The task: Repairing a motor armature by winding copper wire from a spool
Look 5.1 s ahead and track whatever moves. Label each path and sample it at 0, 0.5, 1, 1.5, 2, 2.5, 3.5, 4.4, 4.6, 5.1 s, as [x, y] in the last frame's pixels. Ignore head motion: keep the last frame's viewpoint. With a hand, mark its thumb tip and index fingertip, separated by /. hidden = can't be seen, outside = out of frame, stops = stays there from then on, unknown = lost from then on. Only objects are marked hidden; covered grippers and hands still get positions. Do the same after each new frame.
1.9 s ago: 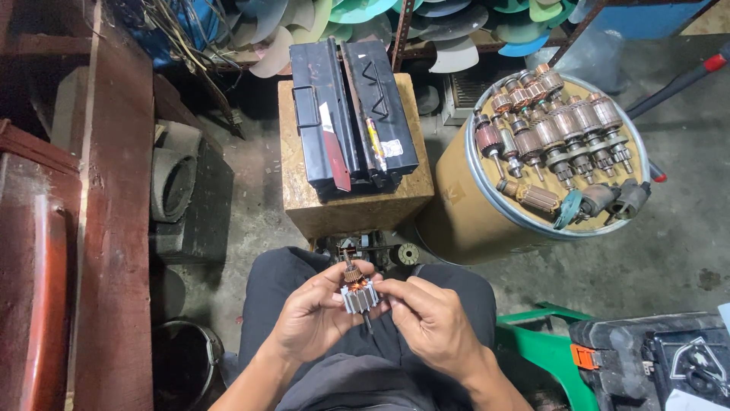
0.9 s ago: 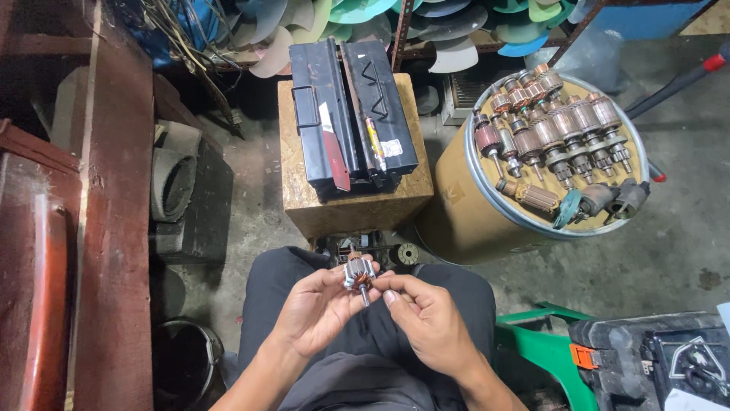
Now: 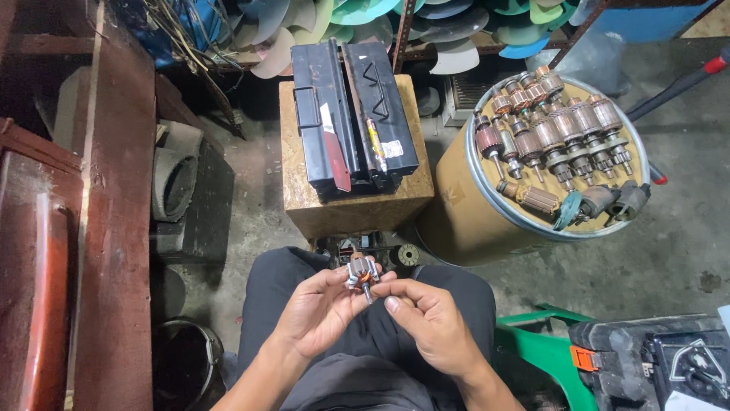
small motor armature with copper windings: [362, 271] [363, 266] [362, 263] [362, 264] [363, 270] [363, 271] [369, 287] [375, 291] stops
left hand: [342, 273]/[368, 261] [341, 266]/[366, 261] [339, 265]/[363, 249] [345, 266]/[365, 254] [349, 270]/[360, 256] [348, 268]/[358, 255] [363, 279]/[367, 276] [375, 300]/[377, 273] [373, 303]/[376, 267] [366, 305]/[372, 266]
right hand: [392, 306]/[375, 296] [392, 308]/[378, 294] [403, 295]/[385, 275] [400, 295]/[381, 270] [396, 300]/[372, 272] [399, 301]/[382, 278] [389, 286]/[381, 277] [389, 281]/[387, 276] [391, 279]/[392, 273] [396, 283]/[394, 278]

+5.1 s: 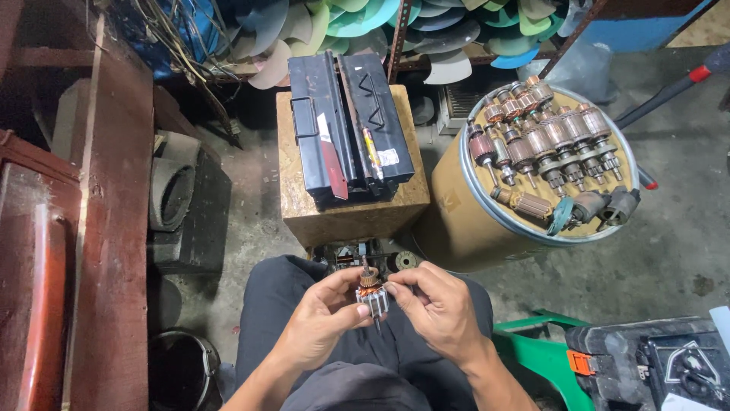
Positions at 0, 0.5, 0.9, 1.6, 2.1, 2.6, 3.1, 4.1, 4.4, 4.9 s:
small motor armature with copper windings: [372, 298] [367, 307] [362, 310] [357, 312] [360, 307] [358, 283] [364, 275] [367, 287] [369, 290] [390, 265]
left hand: [364, 312]/[370, 273] [350, 311]/[374, 276] [340, 314]/[373, 278] [338, 314]/[371, 280] [340, 310]/[369, 276] [342, 291]/[364, 259] [346, 281]/[365, 261] [362, 284]/[368, 270] [367, 288]/[371, 270] [392, 272]/[393, 246]
right hand: [393, 289]/[392, 285] [391, 298]/[389, 296] [390, 299]/[385, 296] [393, 314]/[379, 300] [394, 315]/[381, 299] [392, 312]/[380, 299] [392, 309]/[380, 302] [386, 288]/[384, 281] [387, 284]/[386, 278] [408, 254]/[410, 250]

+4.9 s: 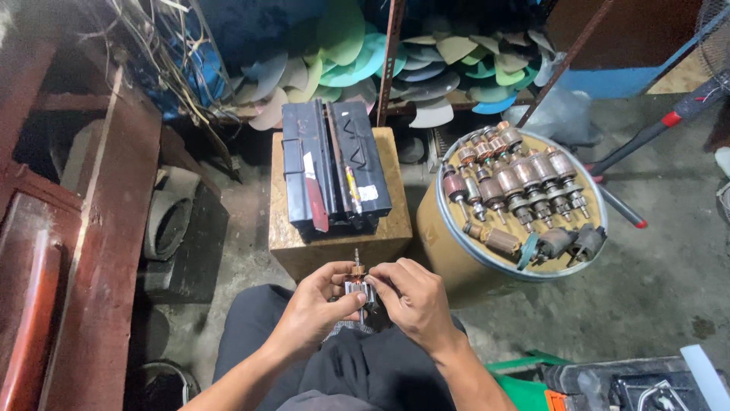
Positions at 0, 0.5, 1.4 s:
small motor armature with copper windings: [359, 291] [388, 280] [328, 285]
left hand: [360, 298]/[363, 272] [388, 296]/[385, 256] [315, 302]/[334, 260]
right hand: [373, 280]/[374, 276] [412, 270]/[415, 268] [347, 278]/[351, 280]

